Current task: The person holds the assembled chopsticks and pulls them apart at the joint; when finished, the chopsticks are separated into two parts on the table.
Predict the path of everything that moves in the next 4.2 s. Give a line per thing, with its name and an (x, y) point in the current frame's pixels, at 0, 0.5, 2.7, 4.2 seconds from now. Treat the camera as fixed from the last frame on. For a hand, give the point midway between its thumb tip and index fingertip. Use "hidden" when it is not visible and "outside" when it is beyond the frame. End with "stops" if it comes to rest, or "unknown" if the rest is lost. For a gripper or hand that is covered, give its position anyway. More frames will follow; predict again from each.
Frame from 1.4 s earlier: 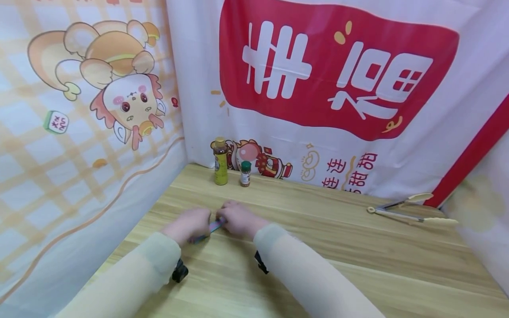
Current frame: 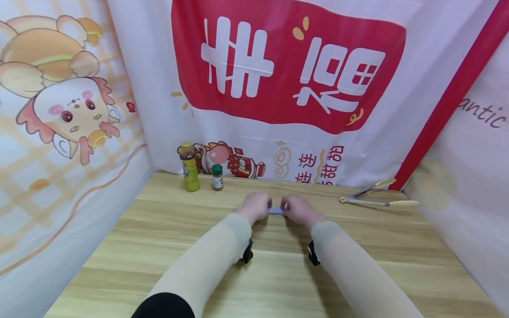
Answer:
blue chopstick half: (272, 211) (277, 212) (262, 218) (244, 225)
blue chopstick half: (279, 212) (284, 212) (298, 221) (320, 234)
pink chopstick half: (279, 210) (284, 210) (290, 212) (290, 212)
left hand: (265, 208) (268, 209) (252, 220) (238, 224)
right hand: (277, 210) (284, 212) (296, 222) (317, 234)

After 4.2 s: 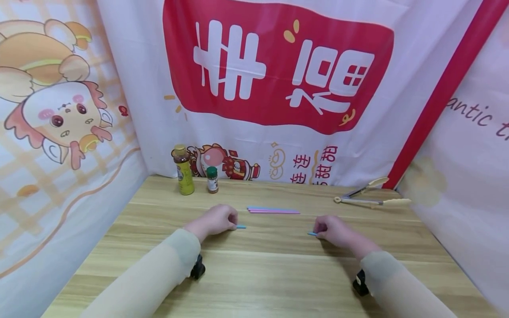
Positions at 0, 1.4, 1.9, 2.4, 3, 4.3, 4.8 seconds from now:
pink chopstick half: (262, 212) (268, 213) (268, 206) (271, 203) (269, 213) (238, 237) (239, 236)
pink chopstick half: (287, 213) (276, 214) (280, 206) (280, 203) (280, 214) (318, 245) (317, 244)
left hand: (233, 226) (261, 212) (263, 204) (266, 206) (260, 214) (230, 236) (231, 236)
right hand: (312, 234) (275, 214) (278, 205) (278, 206) (281, 214) (314, 244) (314, 243)

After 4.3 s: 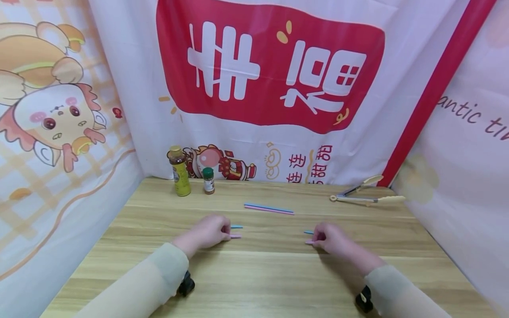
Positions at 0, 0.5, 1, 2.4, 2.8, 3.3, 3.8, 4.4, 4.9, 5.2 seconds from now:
pink chopstick half: (257, 208) (257, 208) (257, 208) (265, 212) (267, 202) (268, 214) (245, 218) (231, 248) (232, 244) (233, 242)
pink chopstick half: (282, 212) (282, 212) (282, 212) (275, 214) (277, 202) (279, 214) (294, 219) (314, 248) stops
left hand: (226, 236) (227, 235) (228, 235) (257, 212) (258, 202) (262, 213) (241, 220) (226, 245) (228, 242) (229, 240)
right hand: (309, 242) (310, 241) (310, 241) (274, 214) (277, 203) (276, 214) (289, 220) (310, 246) stops

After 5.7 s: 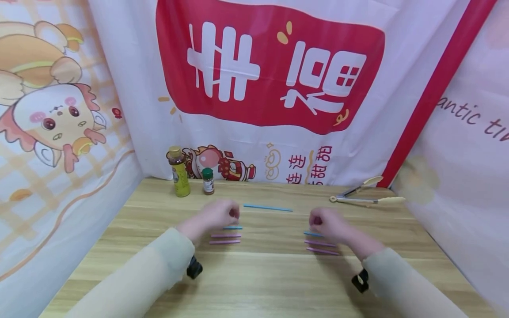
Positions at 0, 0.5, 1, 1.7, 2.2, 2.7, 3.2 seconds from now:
blue chopstick half: (256, 207) (256, 207) (263, 213) (263, 206) (256, 235) (255, 233) (232, 241)
blue chopstick half: (281, 209) (281, 209) (273, 214) (276, 201) (275, 222) (281, 223) (310, 234)
left hand: (235, 221) (251, 205) (255, 213) (259, 202) (257, 224) (245, 226) (226, 241)
right hand: (306, 227) (280, 207) (274, 214) (274, 203) (275, 224) (282, 224) (308, 236)

